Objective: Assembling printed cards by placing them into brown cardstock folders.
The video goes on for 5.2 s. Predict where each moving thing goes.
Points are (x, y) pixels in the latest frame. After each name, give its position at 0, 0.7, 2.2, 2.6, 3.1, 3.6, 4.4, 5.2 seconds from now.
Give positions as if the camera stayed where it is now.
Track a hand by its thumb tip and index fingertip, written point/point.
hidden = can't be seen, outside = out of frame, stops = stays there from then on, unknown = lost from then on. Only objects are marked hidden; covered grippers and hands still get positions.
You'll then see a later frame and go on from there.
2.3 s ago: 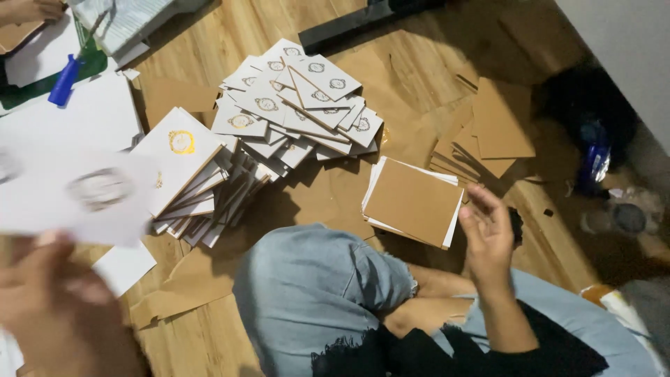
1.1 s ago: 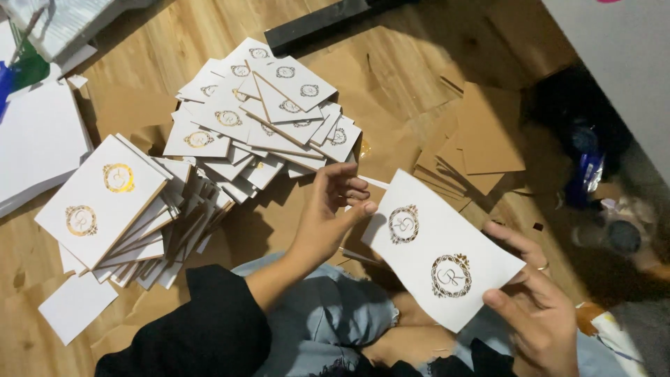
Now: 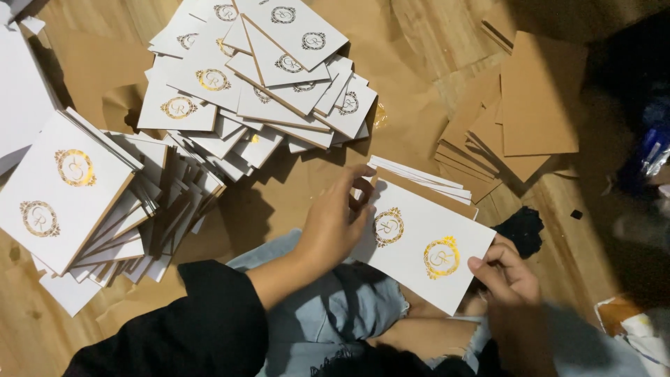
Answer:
white sheet with gold monograms: (419, 243) (410, 225) (413, 224) (413, 224) (413, 224) (413, 224) hidden hidden
white sheet with gold monograms: (73, 291) (73, 291) (73, 291) (73, 291) (73, 291) (73, 291) (73, 291) (69, 275)
brown cardstock board: (542, 94) (542, 94) (542, 94) (542, 94) (542, 98) (470, 160) (390, 291) (390, 291)
left hand: (367, 209)/(372, 175) (362, 192)/(358, 144) (368, 171)/(345, 152) (418, 226)/(430, 184) (375, 189)/(379, 125) (261, 134)/(261, 80) outside (107, 276)/(99, 258)
right hand: (472, 264)/(477, 273) (462, 244)/(465, 252) (507, 223)/(495, 211) (412, 234)/(451, 196) (500, 148)/(592, 114) (468, 227)/(559, 143) (460, 319)/(514, 262) (454, 292)/(484, 253)

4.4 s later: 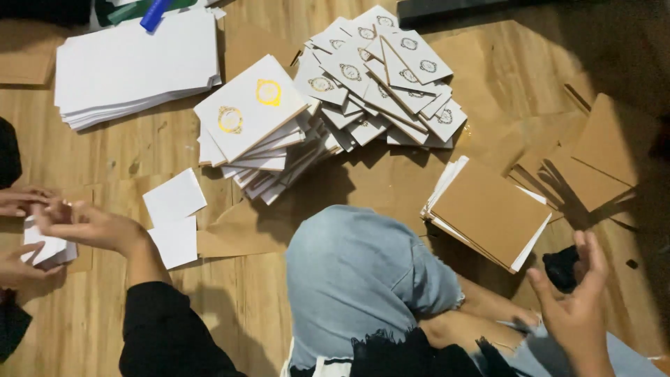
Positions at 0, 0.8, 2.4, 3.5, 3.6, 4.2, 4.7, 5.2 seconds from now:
white sheet with gold monograms: (174, 196) (175, 194) hidden (662, 242) (643, 245) (557, 237) (511, 206) (506, 195)
left hand: (74, 212)/(38, 206) (194, 209)/(194, 192) unknown
right hand: (536, 275)/(593, 234) (524, 268)/(555, 242) (560, 272)/(603, 240) outside outside (604, 278)/(603, 282) (541, 242)/(539, 246) (533, 237)/(534, 238)

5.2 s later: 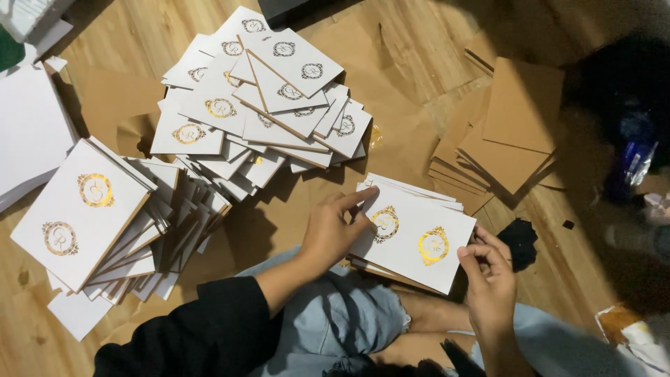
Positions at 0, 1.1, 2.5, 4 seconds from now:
brown cardstock board: (523, 105) (523, 105) (523, 103) (398, 224)
brown cardstock board: (507, 160) (507, 160) hidden (404, 224)
left hand: (362, 217)/(373, 192) (359, 217)/(358, 191) (332, 194)/(315, 124) (405, 281)/(346, 183)
right hand: (461, 251)/(462, 252) (453, 246)/(469, 252) (484, 140)/(562, 127) (449, 329)/(468, 226)

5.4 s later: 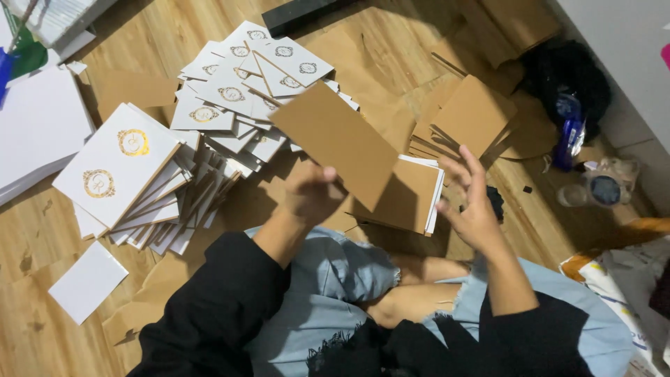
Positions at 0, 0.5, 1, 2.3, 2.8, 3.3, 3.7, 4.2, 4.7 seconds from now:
white sheet with gold monograms: (88, 282) (88, 282) (88, 282) (76, 277) (55, 267) outside (389, 150) (444, 163) (465, 233)
brown cardstock board: (335, 142) (474, 117) (509, 81) (471, 116) stops
left hand: (335, 174)/(349, 139) (270, 165)/(258, 93) outside (120, 268)/(115, 270) (49, 279)/(20, 276) outside (306, 150)/(273, 88) (318, 198)/(295, 127) (369, 167)/(365, 144)
right hand: (433, 206)/(462, 150) (498, 157)/(540, 132) (530, 97)/(549, 103) (493, 184)/(498, 167) (492, 183)/(499, 167) (422, 184)/(419, 173) (427, 236)/(422, 221) (499, 231)/(503, 224) (523, 272)/(521, 246)

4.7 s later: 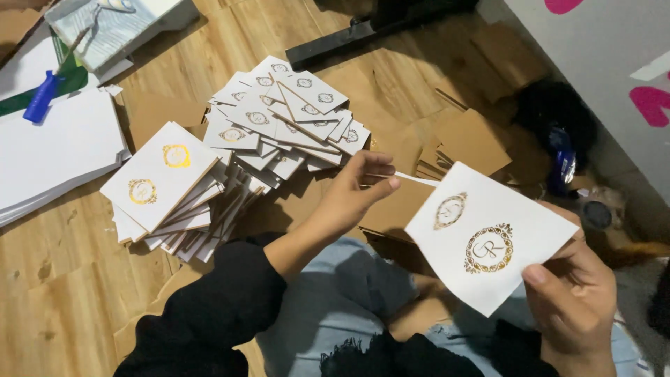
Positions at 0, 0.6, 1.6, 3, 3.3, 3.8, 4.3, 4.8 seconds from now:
white sheet with gold monograms: (482, 235) (451, 226) (404, 212) (403, 210) stops
left hand: (394, 180)/(389, 161) (400, 194)/(389, 177) (365, 197)/(369, 179) (366, 194)/(369, 177) (366, 194)/(369, 177) (366, 194)/(370, 176) (368, 194)/(346, 178) (379, 181)/(371, 151)
right hand: (532, 269)/(528, 248) (503, 240)/(501, 235) (442, 213)/(445, 217) (439, 216)/(444, 220) (439, 216)/(444, 221) (438, 216)/(444, 221) (439, 214)/(450, 213) (430, 201)/(455, 179)

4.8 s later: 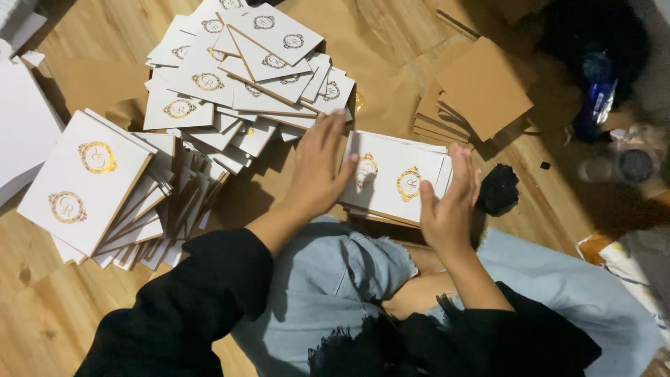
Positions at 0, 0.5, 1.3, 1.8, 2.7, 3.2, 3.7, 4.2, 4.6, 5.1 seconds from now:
white sheet with gold monograms: hidden hidden hidden (87, 359) (111, 308) (102, 316) outside (352, 240) (427, 205) (461, 179)
brown cardstock board: (484, 88) (484, 88) (479, 88) (494, 94) (396, 181) (396, 181) (400, 194) (398, 243) stops
left hand: (360, 159)/(348, 119) (380, 170)/(375, 129) (316, 126)/(336, 144) (315, 125)/(308, 116) (141, 323)/(96, 321) (121, 338)/(95, 332) outside (294, 302)/(232, 192) (387, 257)/(371, 140) (373, 172)/(357, 136)
right hand: (424, 181)/(456, 149) (399, 187)/(433, 151) (491, 129)/(505, 129) (504, 131)/(530, 123) (527, 209)/(536, 195) (507, 241)/(509, 227) (419, 240)/(428, 149) (427, 222)/(463, 142) (509, 218)/(522, 226) (553, 223)/(552, 194)

